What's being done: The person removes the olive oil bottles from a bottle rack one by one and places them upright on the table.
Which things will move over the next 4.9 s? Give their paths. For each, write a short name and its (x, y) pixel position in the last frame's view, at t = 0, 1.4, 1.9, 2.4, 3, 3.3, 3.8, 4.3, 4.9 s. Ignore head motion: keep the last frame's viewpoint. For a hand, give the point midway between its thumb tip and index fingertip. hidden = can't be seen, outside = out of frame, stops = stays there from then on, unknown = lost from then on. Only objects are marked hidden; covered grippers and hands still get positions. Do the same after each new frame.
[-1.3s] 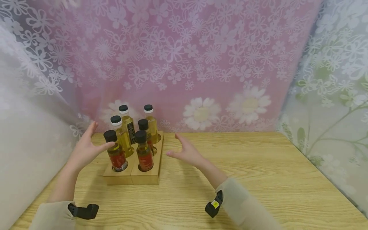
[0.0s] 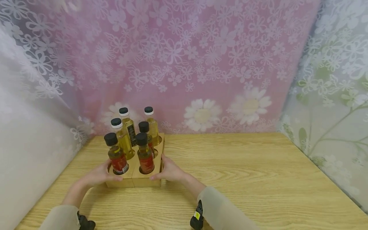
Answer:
wooden bottle rack: (135, 162) (146, 163) (156, 164) (169, 164) (181, 166) (185, 166) stops
pale oil bottle with white collar: (152, 127) (161, 127) (171, 127) (182, 126) (192, 126) (196, 126) stops
dark oil bottle with red label: (148, 139) (158, 139) (168, 138) (177, 142) (189, 144) (193, 146) stops
dark oil bottle with red label: (145, 155) (157, 156) (168, 157) (181, 158) (195, 161) (199, 163) stops
pale oil bottle with black label: (129, 128) (137, 129) (147, 129) (159, 130) (170, 130) (173, 131) stops
left hand: (125, 166) (134, 167) (145, 167) (156, 168) (165, 170) (168, 172) (169, 171) (167, 172) (167, 175)
right hand: (160, 164) (170, 165) (181, 166) (193, 167) (205, 171) (210, 172) (211, 172) (219, 160) (215, 138)

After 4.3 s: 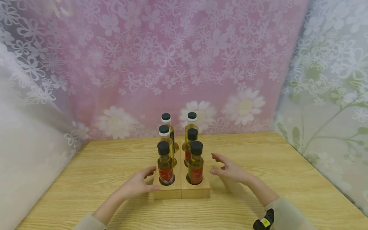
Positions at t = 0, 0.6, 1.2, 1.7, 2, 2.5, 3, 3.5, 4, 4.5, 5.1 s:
pale oil bottle with white collar: (191, 128) (191, 128) (191, 128) (191, 128) (192, 128) (195, 127) (203, 119) (220, 123) (238, 135) (251, 139) (250, 138)
right hand: (215, 160) (211, 139) (199, 131) (196, 130) (195, 131) (199, 125) (205, 116) (222, 117) (241, 126) (254, 131) (253, 130)

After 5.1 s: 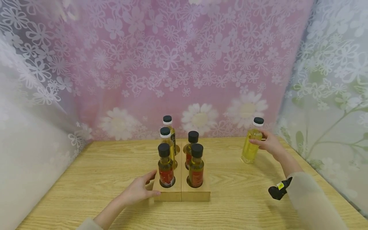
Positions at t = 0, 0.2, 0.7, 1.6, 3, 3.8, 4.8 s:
dark oil bottle with red label: (189, 150) (189, 150) (189, 150) (189, 150) (190, 150) (199, 140) (239, 147)
right hand: (255, 133) (258, 135) (265, 138) (226, 139) (196, 151) (204, 139) (243, 140)

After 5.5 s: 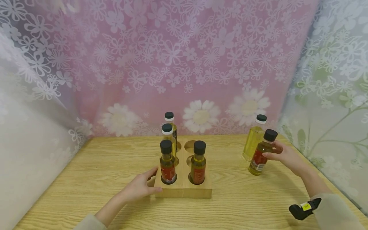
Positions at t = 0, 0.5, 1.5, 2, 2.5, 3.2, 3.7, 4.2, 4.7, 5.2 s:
dark oil bottle with red label: (198, 164) (198, 164) (198, 164) (198, 164) (198, 164) (198, 164) (198, 164) (198, 164) (199, 162) (214, 147)
right hand: (267, 148) (270, 147) (280, 154) (267, 154) (243, 151) (220, 157) (207, 161) (201, 163) (202, 160) (218, 142)

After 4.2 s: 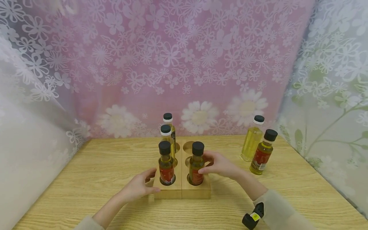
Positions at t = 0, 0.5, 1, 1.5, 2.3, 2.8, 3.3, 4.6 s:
dark oil bottle with red label: (197, 164) (197, 163) (212, 148) (233, 149) (265, 161) (277, 167) (280, 167) (282, 167)
right hand: (199, 163) (200, 161) (217, 142) (238, 144) (271, 154) (283, 160) (286, 161) (296, 165)

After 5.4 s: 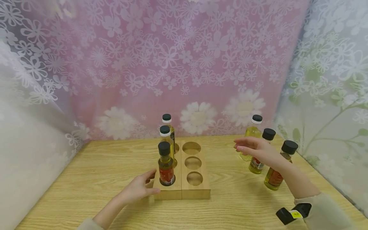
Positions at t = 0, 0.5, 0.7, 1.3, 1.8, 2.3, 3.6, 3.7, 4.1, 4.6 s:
pale oil bottle with black label: (170, 134) (170, 134) (170, 134) (170, 134) (170, 134) (169, 133) (174, 129) (175, 127) (182, 122) (197, 122)
right hand: (239, 145) (217, 133) (209, 132) (186, 130) (176, 130) (175, 132) (178, 125) (179, 123) (187, 117) (201, 115)

